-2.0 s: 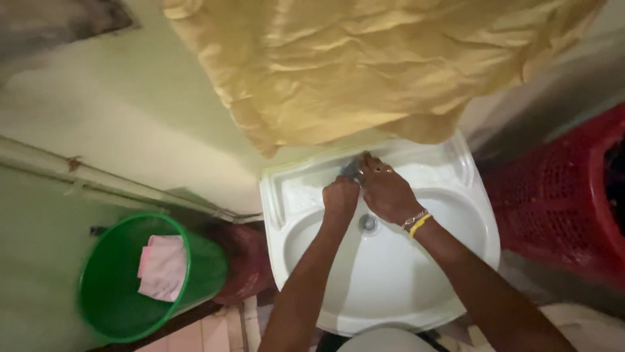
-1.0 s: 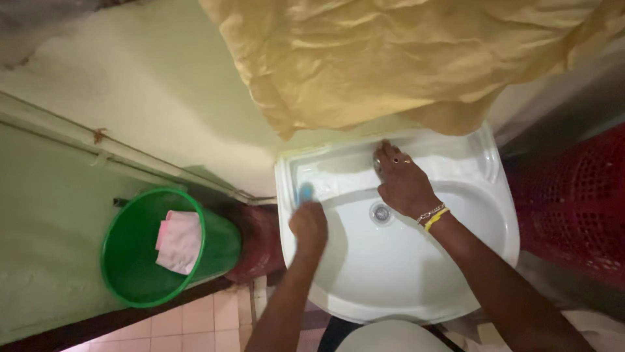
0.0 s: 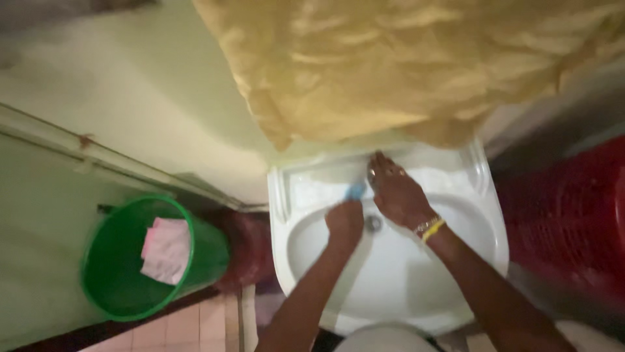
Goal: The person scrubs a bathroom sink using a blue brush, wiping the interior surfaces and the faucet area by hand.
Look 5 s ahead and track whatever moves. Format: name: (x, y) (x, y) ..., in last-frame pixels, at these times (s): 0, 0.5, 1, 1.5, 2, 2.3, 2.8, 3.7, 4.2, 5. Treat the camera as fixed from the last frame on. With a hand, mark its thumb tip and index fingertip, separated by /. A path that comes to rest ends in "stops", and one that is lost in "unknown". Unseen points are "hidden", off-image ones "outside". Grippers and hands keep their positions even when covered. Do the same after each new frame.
blue scrub brush: (355, 192) (359, 190) (337, 178) (299, 199) (299, 184) (346, 184) (313, 184) (373, 225) hidden hidden
left hand: (353, 209)/(353, 215) (348, 214)/(349, 213) (339, 198)/(338, 201) (303, 217)/(305, 221) (304, 205)/(306, 211) (341, 212)/(343, 217) (315, 199)/(314, 202) (362, 239)/(352, 232) (382, 197)/(386, 172) (383, 195)/(390, 169)
right hand: (380, 192)/(372, 159) (380, 194)/(375, 160) (382, 194)/(373, 157) (383, 195)/(377, 156) (383, 198)/(376, 162) (379, 196)/(374, 163) (381, 194)/(373, 163) (373, 240)/(367, 240) (371, 227)/(370, 230) (349, 233)/(352, 241)

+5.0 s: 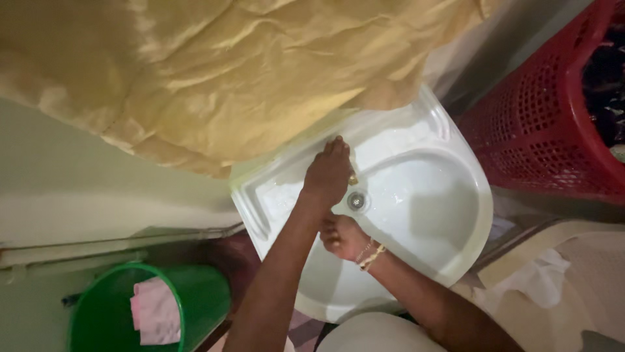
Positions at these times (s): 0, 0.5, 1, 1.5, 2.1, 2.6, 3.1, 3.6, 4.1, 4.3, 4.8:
blue scrub brush: hidden hidden hidden hidden (389, 158) (384, 190) (375, 210) (352, 204) (332, 221) (338, 248) (357, 195)
left hand: (345, 172)/(343, 143) (344, 170)/(344, 142) (360, 179)/(344, 140) (369, 187)/(340, 141) (371, 185)/(342, 139) (372, 183)/(340, 141) (374, 179)/(341, 139) (370, 175)/(344, 151) stops
right hand: (329, 216)/(333, 223) (308, 238)/(309, 240) (305, 238)/(299, 237) (309, 209)/(304, 207) (379, 198)/(378, 192) (396, 198)/(397, 190) (383, 216)/(386, 221) (365, 213)/(362, 212) (341, 223)/(339, 223) (359, 248)/(348, 244) (369, 198)/(369, 199)

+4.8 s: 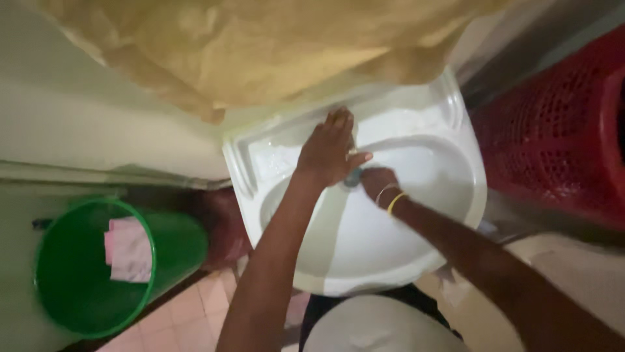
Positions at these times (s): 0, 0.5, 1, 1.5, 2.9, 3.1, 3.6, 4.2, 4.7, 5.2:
blue scrub brush: (354, 176) (327, 216) (420, 187) (382, 214) (445, 153) (373, 221) (362, 185) (351, 185) (329, 219) (370, 226)
left hand: (371, 158)/(349, 118) (372, 151)/(348, 112) (369, 153)/(349, 112) (371, 150)/(350, 112) (370, 151)/(349, 111) (371, 151)/(350, 110) (366, 147)/(346, 113) (367, 149)/(347, 113) (362, 147)/(346, 117) (362, 152)/(341, 116)
right hand: (367, 181)/(366, 182) (339, 228)/(338, 224) (428, 204)/(430, 199) (386, 214)/(385, 213) (456, 160)/(452, 158) (390, 220)/(384, 220) (377, 188)/(379, 190) (364, 192)/(363, 190) (339, 228)/(341, 228) (378, 233)/(370, 227)

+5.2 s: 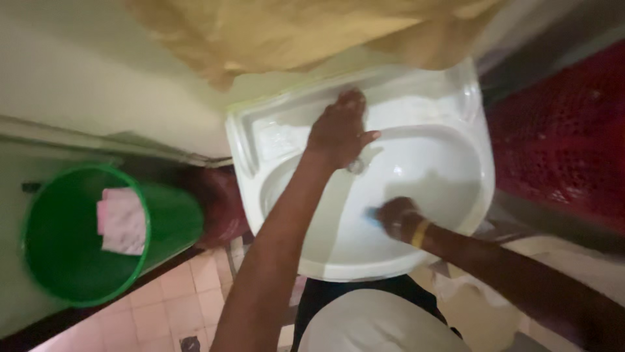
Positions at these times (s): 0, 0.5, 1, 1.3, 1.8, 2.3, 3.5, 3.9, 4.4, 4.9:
blue scrub brush: (372, 214) (425, 211) (344, 239) (409, 163) (386, 160) (364, 158) (371, 146) (368, 145) (364, 144) (391, 144)
right hand: (380, 222)/(372, 215) (409, 219)/(407, 218) (367, 242)/(370, 242) (417, 174)/(419, 181) (361, 162)/(363, 159) (372, 171)/(371, 175) (343, 173)/(341, 176) (344, 160)/(339, 158) (360, 158)/(366, 158) (282, 202)/(279, 193)

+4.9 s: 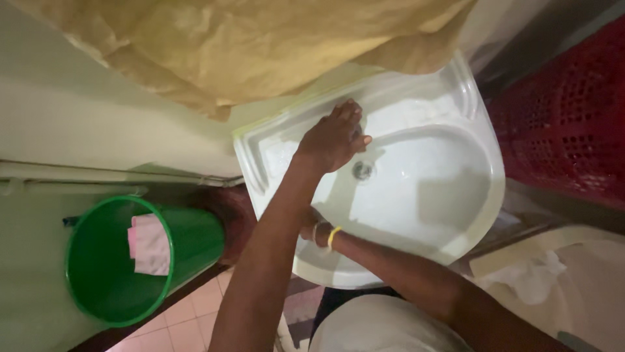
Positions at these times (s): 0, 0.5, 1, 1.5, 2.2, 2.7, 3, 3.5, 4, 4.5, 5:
blue scrub brush: (388, 152) (416, 149) (445, 147) (333, 252) (356, 225) (370, 207) (364, 199) (342, 221) (321, 244) (382, 178) (301, 183)
left hand: (368, 140)/(357, 112) (371, 141)/(359, 107) (372, 145)/(358, 107) (369, 148)/(351, 111) (373, 147)/(352, 108) (368, 142)/(346, 106) (370, 143)/(349, 107) (356, 132)/(353, 112) (353, 124)/(348, 120) (353, 148)/(351, 122) (350, 146)/(350, 113)
right hand: (287, 217)/(283, 209) (297, 229)/(298, 227) (458, 161)/(458, 163) (357, 255)/(357, 254) (332, 208)/(330, 206) (386, 211)/(387, 212) (374, 206)/(375, 210) (337, 240)/(326, 238) (345, 246)/(339, 245) (399, 188)/(402, 190) (344, 179)/(342, 174)

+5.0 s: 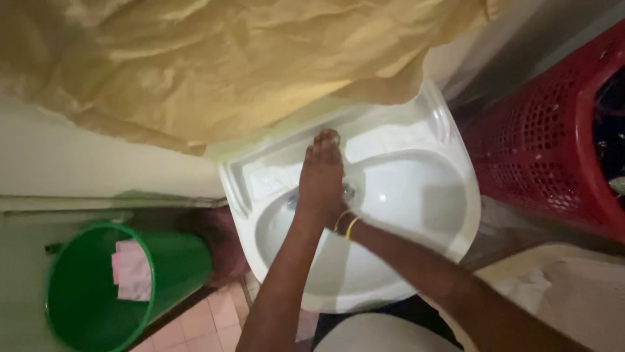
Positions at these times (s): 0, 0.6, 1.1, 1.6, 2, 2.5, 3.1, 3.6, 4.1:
blue scrub brush: (293, 202) (325, 202) (352, 202) (289, 221) (409, 252) (363, 269) (360, 229) (436, 137) (397, 128)
right hand: (335, 196)/(333, 190) (356, 197)/(359, 201) (366, 204)/(367, 206) (318, 242)/(316, 237) (402, 257)/(416, 260) (385, 270)/(375, 264) (379, 232)/(378, 233) (445, 155)/(447, 155) (398, 141)/(396, 146)

